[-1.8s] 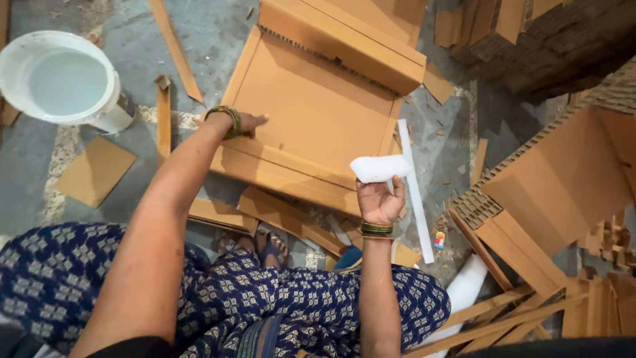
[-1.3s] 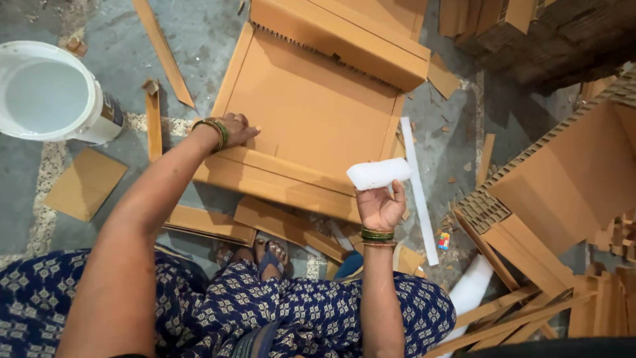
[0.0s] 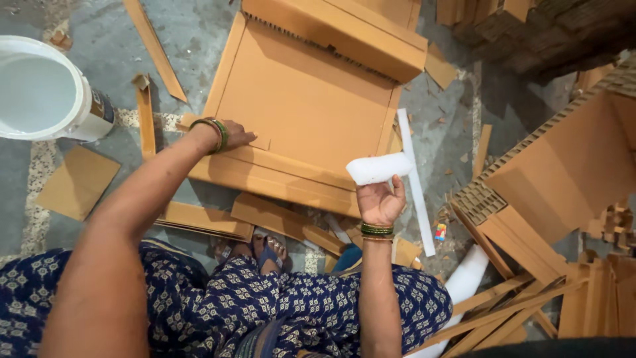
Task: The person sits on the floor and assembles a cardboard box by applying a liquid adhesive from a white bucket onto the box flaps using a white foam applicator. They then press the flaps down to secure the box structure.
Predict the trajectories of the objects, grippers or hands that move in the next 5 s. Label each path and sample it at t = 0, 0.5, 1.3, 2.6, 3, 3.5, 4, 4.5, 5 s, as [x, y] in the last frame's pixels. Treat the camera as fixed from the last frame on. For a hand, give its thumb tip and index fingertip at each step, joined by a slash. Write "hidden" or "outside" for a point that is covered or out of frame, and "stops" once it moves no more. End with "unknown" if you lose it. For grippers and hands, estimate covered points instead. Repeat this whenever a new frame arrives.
white foam applicator: [379, 168] [383, 164] [383, 163] [289, 133] [379, 117] [412, 136] [371, 145] [346, 146] [336, 145]
short creased brown cardboard strip: [225, 134] [224, 129] [225, 136] [243, 177] [234, 171] [127, 121] [236, 138] [292, 175] [294, 178]
left hand: [254, 135]/[242, 141] [262, 137]/[238, 143] [273, 156]/[242, 145] [206, 114]/[248, 121] [199, 116]/[244, 114] [75, 87]/[135, 59] [222, 120]/[232, 111] [274, 159]/[281, 141] [286, 160]/[288, 153]
right hand: [398, 176]/[385, 157] [400, 173]/[390, 157] [400, 173]/[389, 157] [313, 145]/[289, 110] [388, 139]/[379, 100] [415, 157]/[415, 123] [383, 153]/[366, 128] [355, 146]/[341, 120] [356, 149]/[337, 117]

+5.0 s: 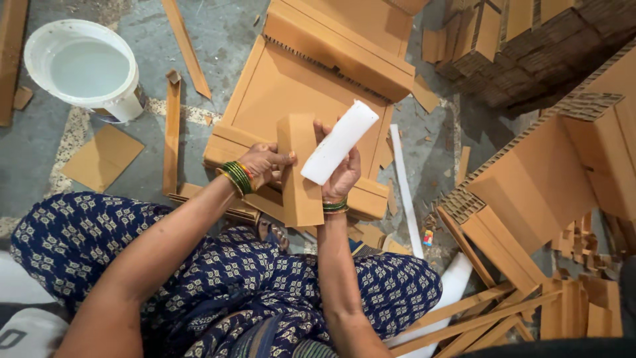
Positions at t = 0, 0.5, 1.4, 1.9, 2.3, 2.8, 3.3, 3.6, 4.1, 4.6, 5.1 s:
white foam applicator: [339, 142] [332, 141] [343, 146] [339, 147] [323, 150] [328, 148] [321, 145] [351, 135] [369, 151] [339, 142] [200, 20]
short creased brown cardboard strip: [300, 170] [297, 167] [308, 166] [300, 169] [291, 172] [284, 172] [289, 182] [301, 163] [322, 142] [307, 142] [226, 107]
left hand: [293, 156]/[295, 153] [298, 151]/[297, 149] [307, 182]/[305, 172] [302, 153]/[302, 141] [298, 157]/[297, 150] [293, 119]/[294, 110] [294, 137]/[293, 126] [302, 142]/[295, 136] [309, 171]/[317, 162] [306, 174]/[309, 166] [242, 124]/[243, 123]
right hand: [355, 146]/[341, 120] [346, 142]/[330, 126] [358, 150]/[351, 126] [355, 152]/[335, 138] [337, 152]/[337, 125] [346, 147]/[324, 136] [337, 149]/[328, 125] [366, 135]/[349, 120] [389, 153]/[374, 129] [354, 148]/[357, 115] [215, 24]/[227, 7]

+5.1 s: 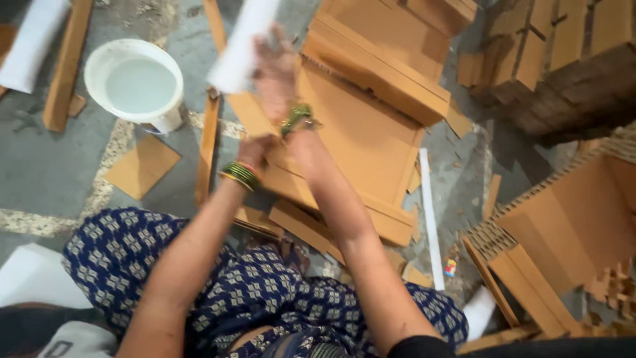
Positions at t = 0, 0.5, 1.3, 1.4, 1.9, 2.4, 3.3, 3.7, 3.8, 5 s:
white foam applicator: [243, 42] [126, 72] [170, 68] [168, 62] [333, 40] [389, 146] [384, 198] [429, 172] [439, 164] [411, 178]
short creased brown cardboard strip: [256, 121] [283, 125] [272, 133] [272, 132] [303, 138] [338, 139] [357, 154] [363, 169] [363, 169] [356, 160]
left hand: [271, 139]/[271, 137] [292, 163]/[300, 159] [287, 154]/[299, 152] [284, 147]/[298, 147] [290, 140]/[305, 143] [326, 142]/[335, 145] [339, 154]/[349, 162] [351, 168]/[348, 175] [346, 169]/[352, 173] [341, 160]/[351, 164]
right hand: [257, 46]/[269, 29] [138, 96]/[126, 57] [182, 72]/[175, 68] [184, 69]/[175, 65] [353, 50]/[328, 29] [374, 156]/[388, 136] [368, 190]/[380, 176] [407, 161]/[423, 150] [420, 154]/[437, 142] [402, 165]/[417, 157]

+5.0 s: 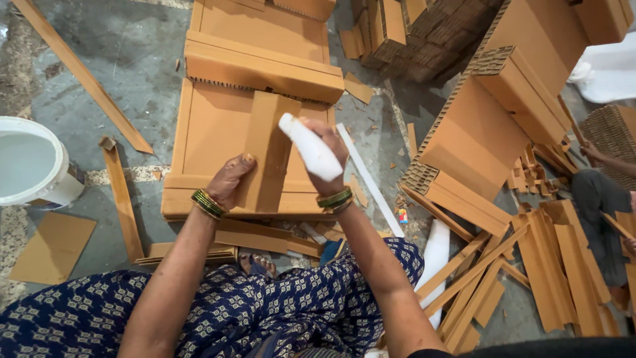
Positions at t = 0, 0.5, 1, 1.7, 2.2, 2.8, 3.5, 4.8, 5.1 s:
white foam applicator: [311, 146] [301, 155] [310, 130] [289, 158] [304, 165] [292, 194] [302, 162] [295, 197] [322, 137]
short creased brown cardboard strip: [266, 152] [266, 152] [267, 152] [259, 140] [251, 138] [242, 142] [254, 146] [256, 158] [275, 169]
left hand: [251, 158]/[265, 158] [253, 158]/[265, 157] [253, 159]/[266, 157] [246, 150]/[255, 151] [238, 145]/[248, 143] [228, 144]/[242, 141] [237, 153]/[250, 151] [242, 166]/[248, 166] [259, 175]/[268, 175]
right hand: [298, 138]/[306, 125] [288, 145]/[288, 130] [291, 123]/[304, 108] [271, 163]/[275, 146] [282, 174]/[287, 156] [275, 195]/[277, 180] [283, 165]/[291, 149] [282, 196]/[280, 184] [302, 139]/[311, 123]

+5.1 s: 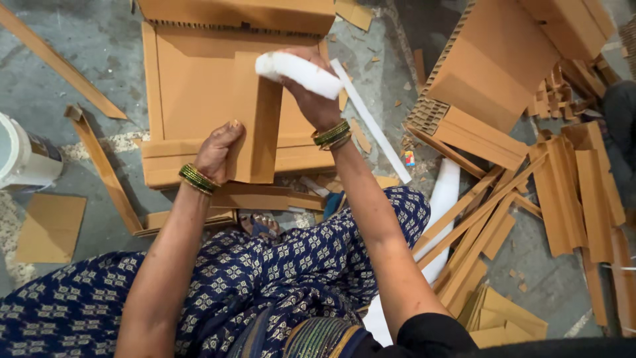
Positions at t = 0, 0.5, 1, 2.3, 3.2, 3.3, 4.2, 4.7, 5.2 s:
white foam applicator: [299, 73] [282, 155] [303, 124] [94, 184] [41, 224] stops
short creased brown cardboard strip: [255, 117] [233, 109] [237, 112] [265, 137] [235, 117] [235, 121] [235, 122] [228, 115] [234, 113]
left hand: [238, 126]/[249, 125] [217, 118]/[232, 116] [222, 119]/[229, 118] [256, 148]/[261, 138] [236, 131]/[237, 120] [237, 130]/[236, 120] [203, 135]/[214, 124] [193, 128]/[202, 120] [201, 129]/[209, 119]
right hand: [278, 78]/[286, 56] [267, 155]/[266, 141] [282, 139]/[288, 120] [91, 190]/[102, 183] [154, 106]/[125, 94] [213, 107]/[196, 86] [263, 114]/[255, 111] [262, 114]/[256, 110] [263, 102]/[261, 98]

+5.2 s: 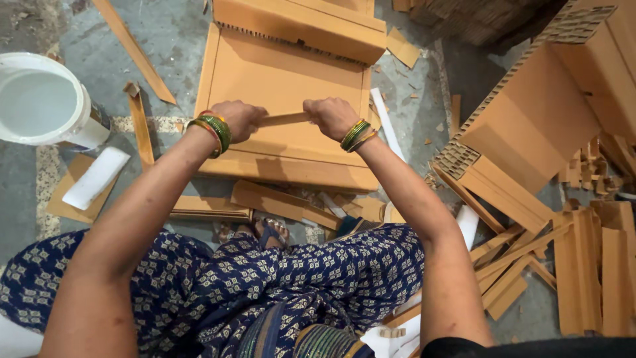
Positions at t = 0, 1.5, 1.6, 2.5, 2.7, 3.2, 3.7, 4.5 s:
white foam applicator: [95, 177] [73, 192] [74, 182] [16, 87] [53, 85] outside outside [172, 51]
short creased brown cardboard strip: [284, 119] outside outside outside outside outside [0, 79] [172, 72]
left hand: [250, 126]/[259, 119] outside outside outside outside outside outside [163, 79]/[170, 58]
right hand: [313, 116]/[313, 111] [111, 180]/[98, 168] [105, 176]/[94, 162] [77, 103]/[43, 74] [97, 89]/[87, 59] [67, 46]/[52, 13] outside [185, 44]/[174, 22]

